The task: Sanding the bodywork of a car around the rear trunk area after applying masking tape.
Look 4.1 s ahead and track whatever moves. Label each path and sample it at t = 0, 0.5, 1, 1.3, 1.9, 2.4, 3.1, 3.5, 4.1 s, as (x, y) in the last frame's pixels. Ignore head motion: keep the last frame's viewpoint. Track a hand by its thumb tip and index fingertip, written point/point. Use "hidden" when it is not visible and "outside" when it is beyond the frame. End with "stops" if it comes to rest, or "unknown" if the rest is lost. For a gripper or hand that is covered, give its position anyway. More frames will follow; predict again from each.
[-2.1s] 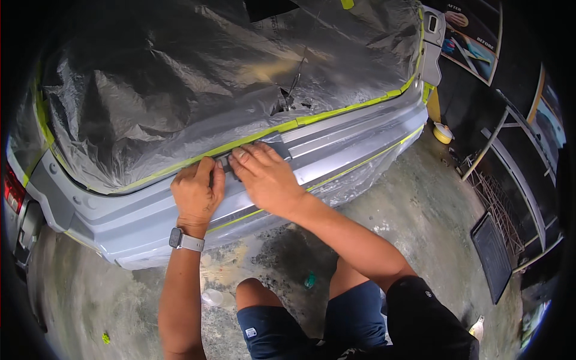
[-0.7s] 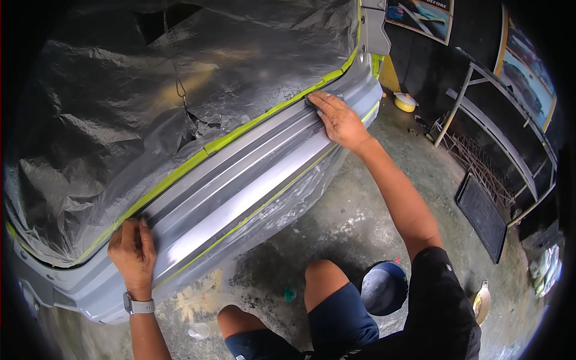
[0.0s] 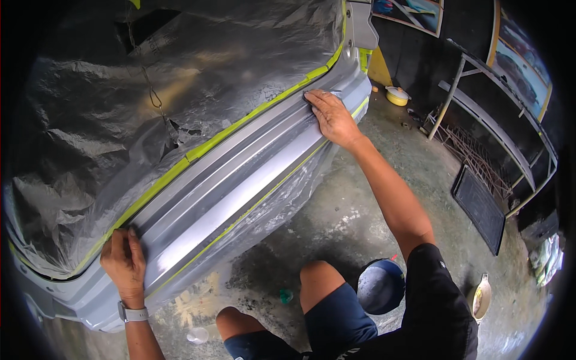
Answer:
dark gray sandpaper sheet: (324, 97) (338, 90) (337, 90) (257, 147) (277, 141) (252, 142) (259, 139) (213, 181) (294, 127)
right hand: (314, 108)/(308, 93) (318, 101)/(311, 89) (322, 99)/(316, 88) (238, 174)/(225, 156) (254, 161)/(242, 139) (239, 168)/(221, 151) (248, 167)/(225, 151) (207, 215)/(177, 198) (290, 138)/(265, 125)

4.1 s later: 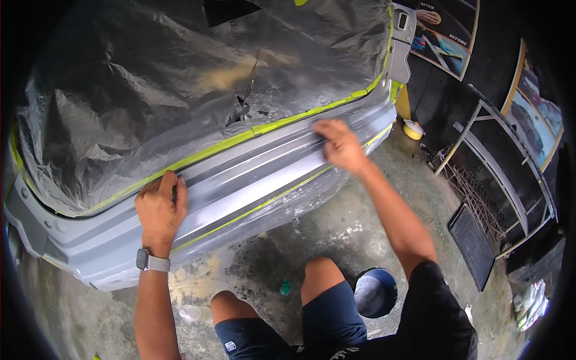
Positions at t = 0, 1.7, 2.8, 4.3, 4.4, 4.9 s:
dark gray sandpaper sheet: (329, 131) (239, 187) (233, 190) (224, 191) stops
left hand: (174, 179)/(168, 186) (223, 195)/(217, 190) (220, 195)/(215, 182) (216, 187)/(214, 183) (215, 190)/(215, 182) (218, 185)/(214, 186)
right hand: (324, 140)/(306, 124) (245, 169)/(244, 152) (234, 184)/(233, 168) (225, 201)/(218, 184) (228, 195)/(222, 183) (226, 183)/(223, 178)

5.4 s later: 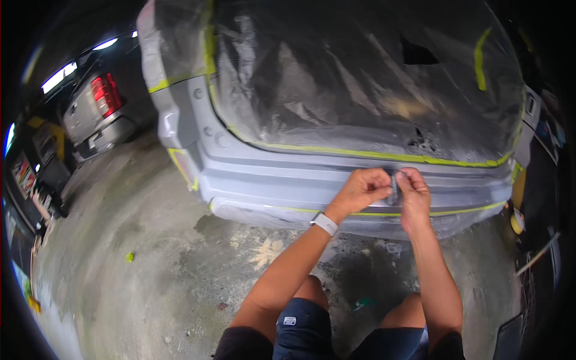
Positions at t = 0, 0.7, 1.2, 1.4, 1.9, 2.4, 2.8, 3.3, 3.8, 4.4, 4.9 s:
dark gray sandpaper sheet: (393, 186) (476, 173) (451, 172) (402, 165) (456, 175) (392, 183) (451, 187) (392, 180) (463, 189) (471, 189) (423, 193)
left hand: (389, 189)/(387, 187) (374, 185)/(374, 177) (371, 178)/(372, 172) (366, 175)/(367, 168) (348, 169)/(347, 166) (345, 175)/(345, 169) (344, 177)/(344, 170) (341, 178)/(341, 172) (348, 182)/(347, 174) (347, 181)/(347, 174) (342, 182)/(343, 174)
right hand: (397, 170)/(397, 168) (476, 174)/(474, 168) (450, 175)/(447, 170) (399, 178)/(394, 168) (457, 178)/(453, 169) (389, 194)/(384, 183) (449, 193)/(447, 183) (386, 194)/(386, 190) (462, 192)/(459, 185) (467, 193)/(464, 185) (424, 204)/(420, 191)

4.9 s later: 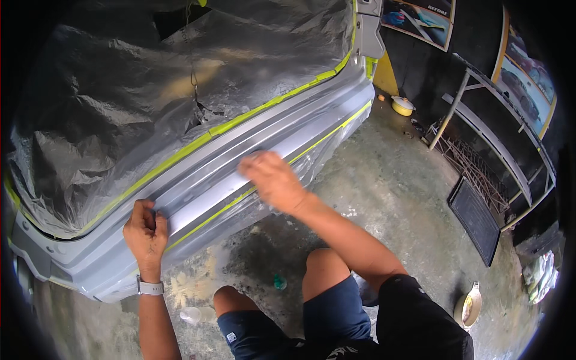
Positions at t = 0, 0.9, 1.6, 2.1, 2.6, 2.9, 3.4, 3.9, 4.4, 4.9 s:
dark gray sandpaper sheet: (252, 162) (248, 183) (188, 231) (185, 239) (205, 217) (218, 221) (197, 220) (191, 226) (172, 234) (148, 253)
left hand: (157, 212)/(152, 204) (150, 199)/(146, 194) (140, 203)/(137, 198) (136, 202)/(132, 198) (94, 222)/(91, 217) (201, 284)/(201, 284) (264, 333)/(257, 319) (262, 338)/(259, 322) (261, 344)/(256, 328) (263, 337)/(260, 325)
right hand: (261, 171)/(245, 163) (254, 192)/(238, 188) (199, 235)/(189, 230) (195, 243)/(183, 241) (201, 222)/(199, 202) (213, 219)/(207, 210) (201, 216)/(190, 221) (185, 223)/(182, 228) (174, 228)/(166, 233) (148, 242)/(145, 248)

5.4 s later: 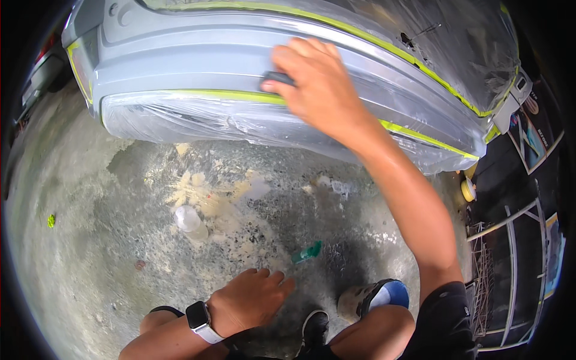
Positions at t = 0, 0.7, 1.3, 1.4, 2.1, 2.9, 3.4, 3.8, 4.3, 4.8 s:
dark gray sandpaper sheet: (276, 81) (237, 77) (366, 125) (391, 133) (413, 130) (462, 155) (451, 145) (469, 157) (471, 163) (445, 143)
left hand: (278, 299)/(284, 284) (281, 302)/(290, 285) (275, 301)/(285, 281) (271, 298)/(281, 278) (263, 273)/(273, 251) (349, 59)/(342, 54) (341, 54)/(331, 49) (338, 55)/(332, 50) (353, 64)/(349, 57) (360, 67)/(353, 62)
right hand: (265, 83)/(280, 68) (236, 78)/(244, 66) (372, 120)/(372, 116) (395, 128)/(396, 124) (414, 139)/(416, 136) (463, 152)/(463, 150) (450, 149)/(452, 150) (467, 153)/(472, 153) (469, 163)/(474, 159) (436, 150)/(454, 135)

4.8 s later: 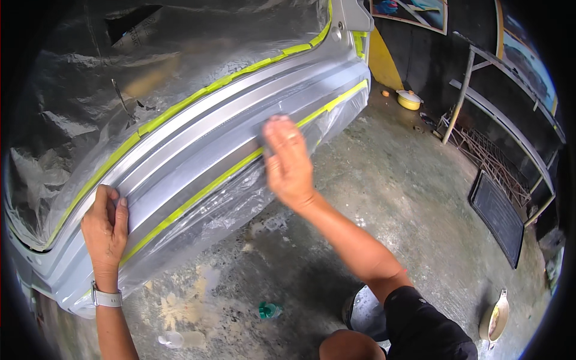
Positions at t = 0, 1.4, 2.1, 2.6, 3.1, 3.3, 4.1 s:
dark gray sandpaper sheet: (269, 137) (213, 160) (264, 130) (216, 141) (171, 173) (207, 147) (227, 136)
left hand: (119, 196)/(113, 200) (117, 202)/(112, 210) (110, 213)/(105, 217) (109, 218)/(102, 222) (248, 325)/(231, 310) (256, 337)/(232, 309) outside/(204, 344)
right hand: (271, 151)/(266, 120) (231, 186)/(206, 172) (274, 149)/(256, 132) (231, 153)/(216, 138) (190, 180)/(175, 165) (229, 155)/(209, 144) (226, 154)/(208, 141)

